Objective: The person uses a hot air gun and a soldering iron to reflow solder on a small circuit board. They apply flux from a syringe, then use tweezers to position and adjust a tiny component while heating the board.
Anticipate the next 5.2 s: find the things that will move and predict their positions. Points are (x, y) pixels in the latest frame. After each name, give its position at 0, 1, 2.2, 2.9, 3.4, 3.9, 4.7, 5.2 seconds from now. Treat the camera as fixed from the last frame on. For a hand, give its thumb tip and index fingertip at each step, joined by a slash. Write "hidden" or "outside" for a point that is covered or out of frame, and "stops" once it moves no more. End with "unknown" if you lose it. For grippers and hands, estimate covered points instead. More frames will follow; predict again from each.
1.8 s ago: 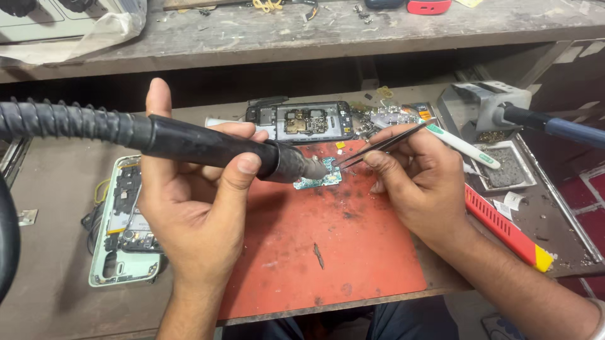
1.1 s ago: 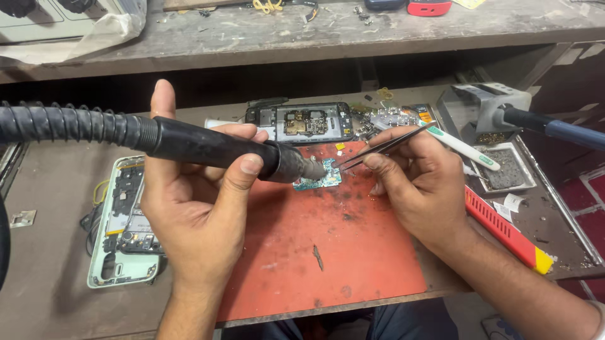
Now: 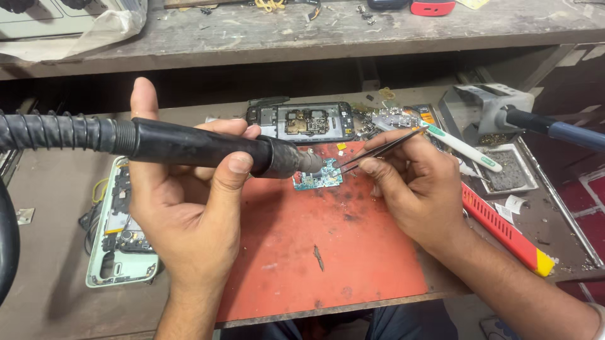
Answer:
black hot air gun: (210, 149) (219, 150) (222, 150) stops
left hand: (246, 148)/(142, 88) (253, 153)/(154, 89) (255, 152)/(158, 91) (257, 152)/(160, 93) (257, 152)/(160, 87) (259, 149)/(163, 85) (256, 154)/(164, 96) (258, 155)/(167, 95)
right hand: (369, 160)/(369, 148) (375, 158)/(378, 147) (373, 161)/(374, 153) (378, 160)/(381, 149) (373, 163)/(373, 154) (372, 163)/(374, 154) (378, 159)/(381, 151) (377, 161)/(381, 150)

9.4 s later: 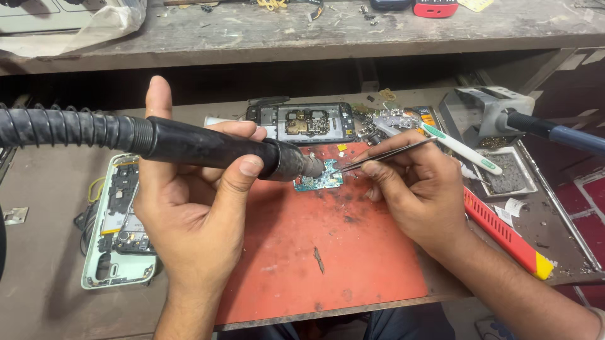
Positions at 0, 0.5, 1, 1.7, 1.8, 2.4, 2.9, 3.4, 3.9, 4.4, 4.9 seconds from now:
left hand: (255, 154)/(158, 95) (256, 147)/(156, 86) (255, 154)/(160, 93) (259, 156)/(165, 94) (258, 158)/(165, 96) (261, 158)/(170, 95) (263, 160)/(172, 95) (263, 159)/(172, 94) (261, 156)/(168, 92) (261, 159)/(169, 95) (257, 162)/(167, 98)

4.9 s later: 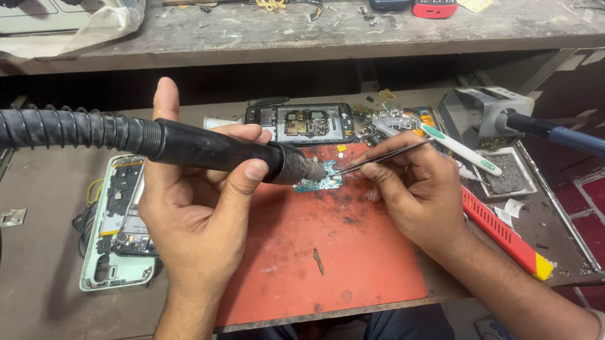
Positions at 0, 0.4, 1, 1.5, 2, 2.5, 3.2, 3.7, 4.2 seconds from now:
right hand: (370, 167)/(371, 158) (371, 166)/(372, 158) (371, 165)/(372, 157) (372, 165)/(371, 158) (371, 165)/(372, 157) (372, 163)/(375, 154) (374, 162)/(378, 151) (373, 165)/(375, 154) (378, 160)/(380, 147)

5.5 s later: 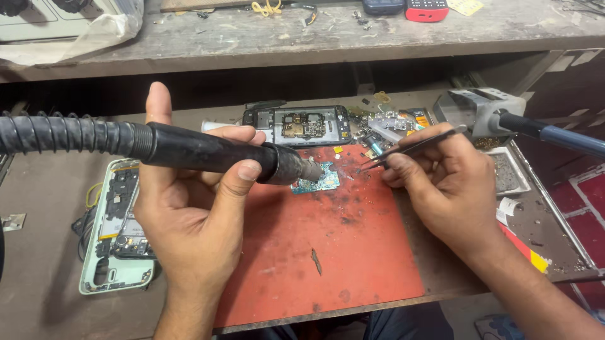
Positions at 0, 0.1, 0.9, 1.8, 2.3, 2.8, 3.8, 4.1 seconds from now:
metal tweezers: (409, 148) (410, 148) (409, 154) (386, 146) (375, 153) stops
right hand: (400, 157)/(404, 145) (398, 158)/(404, 148) (397, 162)/(400, 151) (377, 155)/(376, 143) (362, 162)/(362, 154) stops

